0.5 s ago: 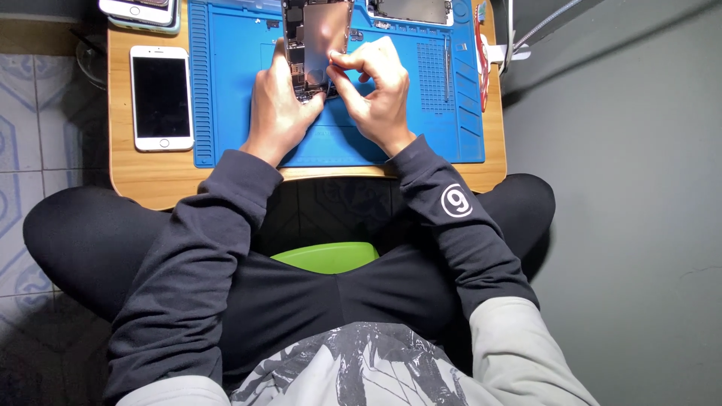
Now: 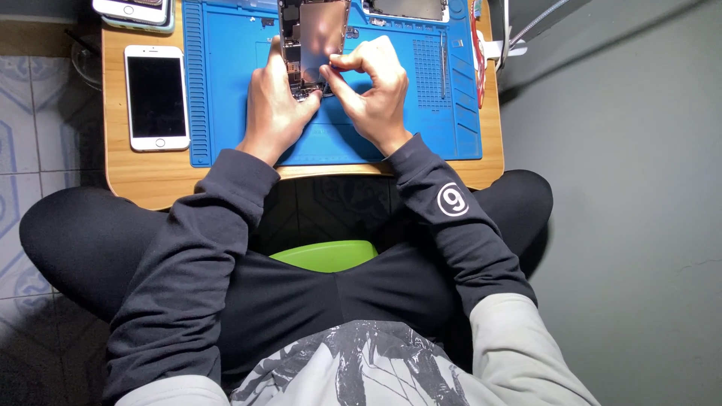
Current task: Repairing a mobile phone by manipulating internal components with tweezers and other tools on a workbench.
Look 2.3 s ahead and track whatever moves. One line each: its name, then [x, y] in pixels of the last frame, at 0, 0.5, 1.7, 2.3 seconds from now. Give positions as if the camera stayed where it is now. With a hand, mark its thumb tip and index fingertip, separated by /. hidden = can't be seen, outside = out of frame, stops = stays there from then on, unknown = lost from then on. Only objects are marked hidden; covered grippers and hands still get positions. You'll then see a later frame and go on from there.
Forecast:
opened phone chassis: [314, 45] [304, 44] [313, 80] [306, 86]
small purple-handled tool: [347, 74] [382, 83] [424, 88] [382, 111]
left hand: [319, 85]/[299, 58] [328, 88]/[301, 41] [297, 63]/[292, 12] [305, 41]/[282, 17]
right hand: [325, 66]/[334, 65] [378, 80]/[360, 76] [388, 74]/[396, 85] [345, 116]/[344, 109]

